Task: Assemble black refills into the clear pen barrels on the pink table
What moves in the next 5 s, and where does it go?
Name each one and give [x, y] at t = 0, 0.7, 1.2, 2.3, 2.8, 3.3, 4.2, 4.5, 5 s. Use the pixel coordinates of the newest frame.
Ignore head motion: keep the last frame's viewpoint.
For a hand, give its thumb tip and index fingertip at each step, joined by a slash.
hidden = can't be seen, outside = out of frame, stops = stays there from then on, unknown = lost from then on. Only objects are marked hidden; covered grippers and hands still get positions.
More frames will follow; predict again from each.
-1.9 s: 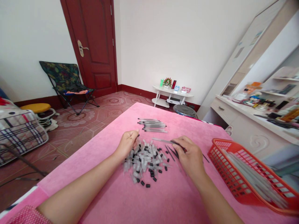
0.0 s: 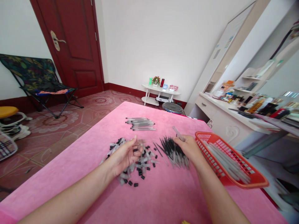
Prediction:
clear pen barrel: [178, 134] [147, 155] [142, 139] [137, 137] [136, 137] [151, 139] [218, 143] hidden hidden
left hand: [138, 137]/[146, 142] [136, 135]/[151, 140] [149, 148]/[151, 139] [143, 143]/[146, 142] [141, 142]/[141, 143] [148, 150]/[148, 155] [124, 132]/[125, 131] [124, 132]/[125, 131] [129, 135]/[131, 135]
right hand: [173, 137]/[179, 145] [150, 154]/[146, 152] [143, 153]/[144, 154] [142, 155]/[143, 166] [141, 160]/[143, 168] [156, 141]/[155, 147] [224, 141]/[225, 141] [224, 136]/[229, 140] [155, 154]/[155, 156]

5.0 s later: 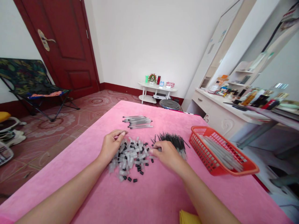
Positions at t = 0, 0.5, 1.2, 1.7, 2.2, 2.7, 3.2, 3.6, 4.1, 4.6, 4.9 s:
clear pen barrel: [142, 127] [139, 126] [139, 137] [140, 139] [143, 139] [143, 141] [144, 140] [144, 140] [144, 139] [164, 121] [146, 129]
small black pen tip: hidden [128, 127] [127, 130] hidden hidden hidden hidden hidden hidden [123, 131] hidden
left hand: [126, 133]/[128, 133] [127, 135]/[130, 137] [127, 133]/[127, 124] [128, 134]/[126, 142] [129, 136]/[131, 138] [130, 139]/[130, 143] [131, 138]/[130, 147] [132, 137]/[130, 147] [130, 137]/[129, 143] [124, 129]/[126, 137] [142, 145]/[142, 142]
right hand: [152, 150]/[153, 152] [151, 129]/[149, 126] [152, 142]/[151, 147] [153, 142]/[152, 146] [154, 141]/[155, 147] [155, 143]/[155, 147] [156, 141]/[154, 143] [157, 140]/[154, 141] [157, 140]/[154, 141] [172, 129]/[170, 130] [152, 139]/[150, 142]

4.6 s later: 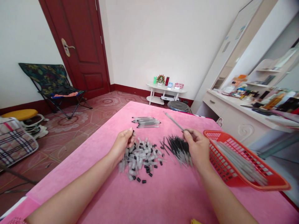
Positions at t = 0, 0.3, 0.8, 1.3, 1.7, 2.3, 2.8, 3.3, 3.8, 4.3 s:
clear pen barrel: [176, 123] [157, 131] [149, 136] [149, 139] [157, 140] [181, 130] [150, 138] [174, 140] [148, 136] [128, 126]
black pen refill: hidden hidden hidden hidden hidden [151, 131] [170, 135] hidden hidden hidden
left hand: [135, 129]/[136, 138] [152, 147]/[152, 143] [152, 148]/[155, 149] [146, 145]/[149, 143] [143, 139]/[146, 134] [136, 135]/[137, 135] [154, 150]/[154, 155] [151, 146]/[150, 154] [157, 149]/[162, 143] [137, 131]/[138, 133]
right hand: [183, 132]/[181, 133] [163, 141]/[160, 144] [158, 147]/[155, 149] [159, 146]/[156, 149] [169, 143]/[168, 145] [193, 132]/[194, 135] [165, 141]/[160, 141] [185, 140]/[186, 143] [155, 147]/[153, 159] [150, 160]/[154, 167]

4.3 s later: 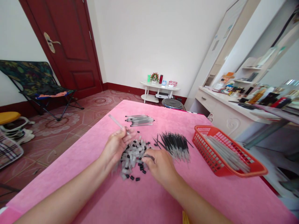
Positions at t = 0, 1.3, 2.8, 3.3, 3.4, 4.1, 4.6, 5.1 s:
clear pen barrel: hidden hidden hidden hidden [141, 125] [139, 127] [145, 133] [152, 128]
left hand: [129, 129]/[129, 132] [116, 128]/[118, 130] [120, 130]/[121, 135] [120, 130]/[121, 134] [120, 130]/[121, 134] [120, 130]/[121, 137] [126, 132]/[128, 124] [144, 123]/[145, 121]
right hand: [142, 158]/[146, 164] [225, 125]/[232, 119] [162, 147]/[161, 148] [167, 145]/[166, 145] [167, 144]/[166, 145] [149, 127]/[148, 125] [157, 137]/[155, 137] [160, 132]/[158, 132]

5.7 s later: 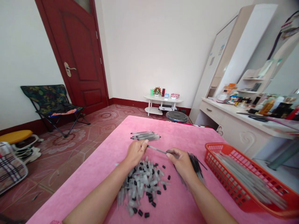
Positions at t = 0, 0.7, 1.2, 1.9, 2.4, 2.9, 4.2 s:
clear pen barrel: [158, 150] [159, 151] [160, 150] [160, 151] [162, 150] [164, 156] [158, 136]
left hand: [147, 142]/[145, 151] [150, 145]/[146, 152] [149, 146]/[147, 152] [148, 146]/[146, 151] [143, 142]/[137, 151] unknown
right hand: [169, 154]/[166, 154] [169, 155]/[166, 154] [170, 154]/[167, 153] [169, 154]/[166, 153] [173, 152]/[170, 152] [171, 155]/[168, 153] [183, 153]/[182, 151]

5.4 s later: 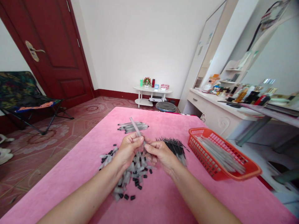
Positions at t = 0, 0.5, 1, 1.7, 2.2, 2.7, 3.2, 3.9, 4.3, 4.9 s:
clear pen barrel: [137, 129] [126, 123] [148, 128] hidden hidden hidden hidden hidden hidden hidden
clear pen with black tip: hidden hidden hidden hidden hidden hidden hidden [139, 138] [138, 139] [142, 128]
bunch of clear pens: [133, 127] [133, 127] [133, 127] [133, 127] [133, 127] [128, 125] [126, 127] [132, 133] [136, 135] [136, 135]
left hand: [145, 138]/[145, 138] [130, 126]/[130, 127] [145, 138]/[146, 142] [142, 136]/[141, 139] [132, 128]/[132, 130] [122, 120]/[123, 123] [121, 120]/[123, 122] [128, 125]/[129, 127] [131, 128]/[132, 130] [136, 132]/[137, 135]
right hand: [145, 145]/[145, 154] [154, 145]/[158, 150] [151, 138]/[149, 131] [213, 128]/[212, 127] [173, 134]/[170, 132] [130, 130]/[132, 119] [129, 134]/[132, 127] [147, 142]/[146, 138] [151, 141]/[147, 138] [152, 136]/[149, 134]

